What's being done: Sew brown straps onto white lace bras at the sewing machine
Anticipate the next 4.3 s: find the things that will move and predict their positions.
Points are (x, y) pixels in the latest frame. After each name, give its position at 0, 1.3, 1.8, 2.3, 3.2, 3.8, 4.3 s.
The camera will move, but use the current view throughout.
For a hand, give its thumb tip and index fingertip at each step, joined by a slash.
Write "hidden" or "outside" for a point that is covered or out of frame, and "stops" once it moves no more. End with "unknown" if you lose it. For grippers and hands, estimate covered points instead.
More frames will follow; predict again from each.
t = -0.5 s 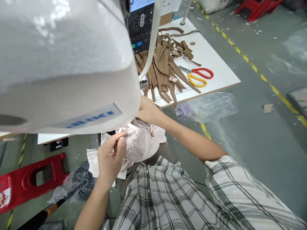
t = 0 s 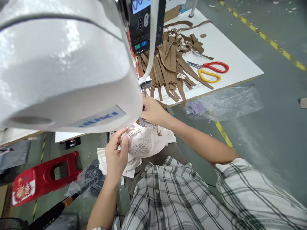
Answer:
white lace bra with brown bow: (143, 141) (149, 136) (151, 136) (152, 136) (144, 139) (143, 140) (155, 151)
left hand: (125, 136)/(125, 129) (145, 139)/(140, 126) (144, 138)/(140, 126) (147, 139)/(140, 125) (129, 134)/(128, 130) (124, 133)/(127, 134) (137, 145)/(138, 149)

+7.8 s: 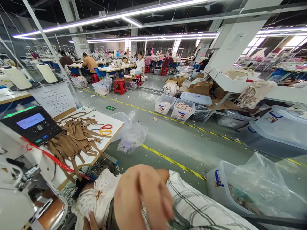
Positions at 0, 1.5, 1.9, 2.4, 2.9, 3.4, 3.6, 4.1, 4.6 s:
white lace bra with brown bow: hidden hidden (97, 200) (96, 214) stops
white lace bra: hidden (148, 6) (129, 41) outside hidden hidden hidden outside hidden

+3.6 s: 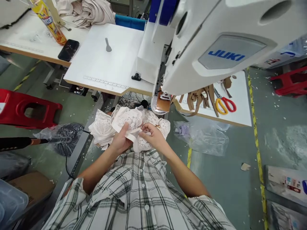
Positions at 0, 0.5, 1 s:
white lace bra: (130, 124) (119, 114) (79, 123)
stack of white lace bras: (103, 128) (108, 132) (102, 132)
left hand: (129, 122)/(136, 121) (100, 143)/(104, 145) (102, 133)/(104, 132)
right hand: (139, 133)/(142, 132) (125, 114)/(128, 116) (110, 120)/(112, 122)

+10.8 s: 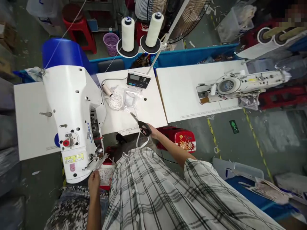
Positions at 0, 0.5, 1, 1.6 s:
white lace bra with brown bow: hidden hidden (126, 142) (138, 135)
black-handled scissors: (142, 126) (166, 126) (179, 119) (199, 107)
right hand: (143, 125)/(141, 126) (171, 127)/(166, 128) (189, 119)/(181, 118) (226, 112)/(201, 104)

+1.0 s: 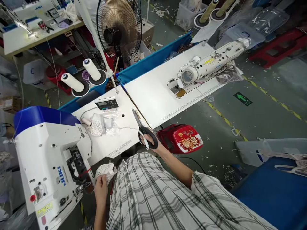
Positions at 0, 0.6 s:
white lace bra with brown bow: (106, 172) (114, 161)
black-handled scissors: (145, 133) (148, 122)
left hand: (105, 174)/(107, 180) (111, 164)/(112, 168)
right hand: (144, 135)/(143, 133) (157, 126)/(142, 122)

